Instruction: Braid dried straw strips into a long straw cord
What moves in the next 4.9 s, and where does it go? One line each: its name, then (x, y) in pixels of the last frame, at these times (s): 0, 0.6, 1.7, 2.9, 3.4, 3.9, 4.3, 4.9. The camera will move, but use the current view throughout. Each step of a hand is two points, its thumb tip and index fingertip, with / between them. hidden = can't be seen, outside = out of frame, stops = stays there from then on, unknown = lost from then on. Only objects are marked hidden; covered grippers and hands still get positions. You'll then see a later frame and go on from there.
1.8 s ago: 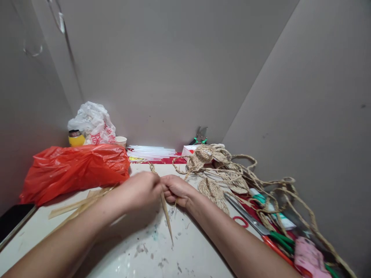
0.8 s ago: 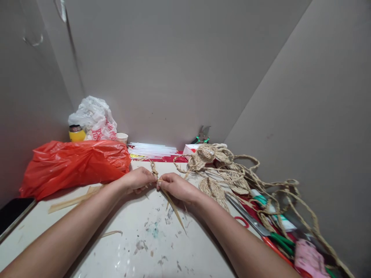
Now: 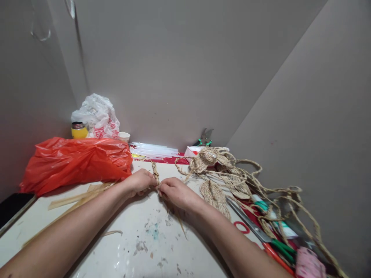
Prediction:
dried straw strip: hidden hidden hidden (61, 219) (64, 224) (74, 264) (85, 235) (127, 215)
left hand: (160, 184)/(153, 186) (162, 185)/(152, 182) (151, 178)/(149, 182) (76, 195)/(68, 200) (81, 215)/(96, 214) (104, 219)/(100, 222) (120, 200)/(115, 199) (154, 188)/(151, 189)
right hand: (163, 189)/(162, 197) (165, 175)/(169, 186) (157, 179)/(157, 188) (154, 182)/(160, 192) (154, 183)/(159, 192) (154, 183)/(160, 193) (155, 182)/(160, 192) (157, 181)/(161, 189)

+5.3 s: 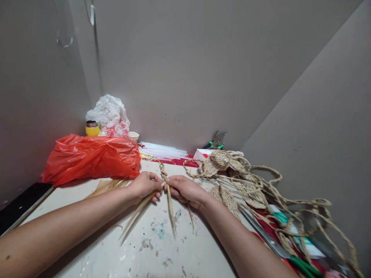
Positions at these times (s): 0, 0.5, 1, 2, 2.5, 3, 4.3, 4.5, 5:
dried straw strip: (138, 212) (135, 211) (138, 213) (188, 224) (190, 225) (190, 227) (186, 224) (188, 223) (191, 215)
left hand: (165, 187)/(162, 184) (164, 185)/(162, 185) (162, 184)/(160, 183) (166, 183)/(167, 181) (164, 183)/(163, 184) (165, 186)/(165, 191) (165, 182)/(162, 187) (164, 181)/(161, 184) (166, 179)/(162, 184)
right hand: (165, 179)/(167, 188) (163, 179)/(168, 188) (161, 181)/(166, 188) (165, 182)/(167, 184) (164, 183)/(166, 180) (162, 184)/(166, 179) (163, 185)/(168, 185) (163, 183)/(168, 185) (164, 180)/(171, 183)

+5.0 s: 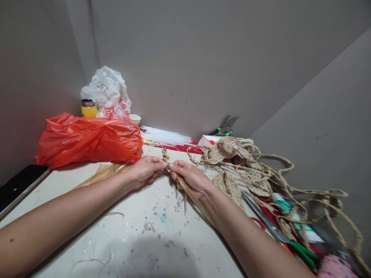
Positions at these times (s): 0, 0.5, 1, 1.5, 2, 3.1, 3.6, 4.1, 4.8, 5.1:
dried straw strip: (195, 201) (194, 197) (193, 198) (188, 201) hidden (191, 207) (185, 206) (187, 205) (194, 208) (195, 211)
left hand: (170, 165)/(165, 169) (168, 166)/(165, 171) (168, 168)/(161, 174) (166, 169)/(161, 175) (168, 172)/(162, 174) (164, 170)/(165, 176) (167, 178)/(169, 177) (160, 165)/(164, 167) (164, 171)/(164, 179) (166, 173)/(166, 180)
right hand: (168, 165)/(174, 169) (169, 170)/(174, 173) (166, 169)/(172, 171) (171, 171)/(176, 176) (165, 178)/(166, 188) (164, 168)/(172, 177) (163, 169)/(173, 178) (165, 171)/(165, 174) (164, 174)/(168, 180) (165, 176)/(168, 183)

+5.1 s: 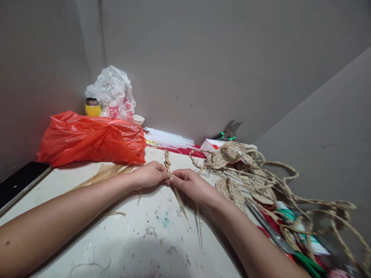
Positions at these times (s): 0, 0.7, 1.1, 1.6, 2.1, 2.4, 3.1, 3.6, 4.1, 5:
dried straw strip: (198, 216) (191, 231) (149, 214) (148, 213) (146, 218) (146, 221) (136, 207) (132, 204) (133, 207) (140, 191)
left hand: (169, 176)/(168, 183) (169, 177)/(163, 179) (174, 176)/(164, 178) (176, 177)/(172, 184) (169, 182)/(172, 185) (171, 190)/(173, 188) (167, 173)/(165, 181) (168, 172)/(165, 179) (167, 171)/(164, 172) (153, 160)/(153, 163)
right hand: (168, 179)/(171, 186) (165, 185)/(165, 196) (176, 169)/(182, 184) (168, 173)/(173, 186) (166, 173)/(177, 186) (162, 177)/(170, 189) (166, 176)/(169, 183) (167, 175)/(169, 182) (169, 173)/(177, 181) (173, 172)/(183, 181)

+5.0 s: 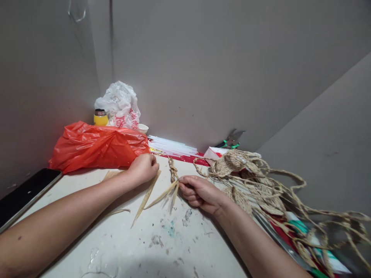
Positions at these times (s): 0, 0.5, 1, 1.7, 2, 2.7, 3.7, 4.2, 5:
dried straw strip: (146, 198) (148, 193) (155, 209) (151, 209) (152, 209) (155, 211) (149, 225) (147, 211) hidden
left hand: (158, 167)/(158, 171) (167, 175)/(167, 175) (175, 186)/(171, 183) (170, 185)/(172, 187) (173, 186)/(172, 188) (177, 184)/(175, 183) (169, 186)/(174, 186) (178, 180)/(176, 175) (174, 185)/(177, 192)
right hand: (179, 180)/(189, 189) (179, 180)/(178, 188) (180, 179)/(181, 187) (176, 180)/(181, 189) (174, 179)/(179, 190) (174, 178)/(179, 190) (173, 180)/(181, 189) (175, 180)/(184, 187) (176, 182)/(180, 191)

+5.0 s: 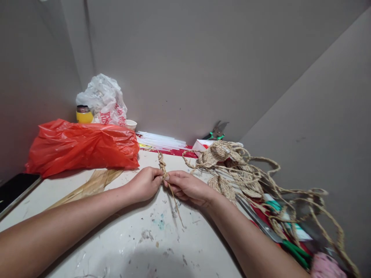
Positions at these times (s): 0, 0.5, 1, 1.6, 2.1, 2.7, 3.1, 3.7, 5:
left hand: (162, 180)/(165, 187) (163, 178)/(160, 186) (166, 182)/(167, 186) (164, 175)/(164, 184) (166, 177)/(163, 185) (162, 180)/(159, 185) (163, 178)/(157, 183) (168, 176)/(165, 182) (170, 182)/(167, 190)
right hand: (164, 177)/(168, 185) (164, 176)/(169, 184) (163, 175)/(170, 183) (165, 176)/(170, 184) (165, 181)/(171, 186) (171, 182)/(172, 190) unknown

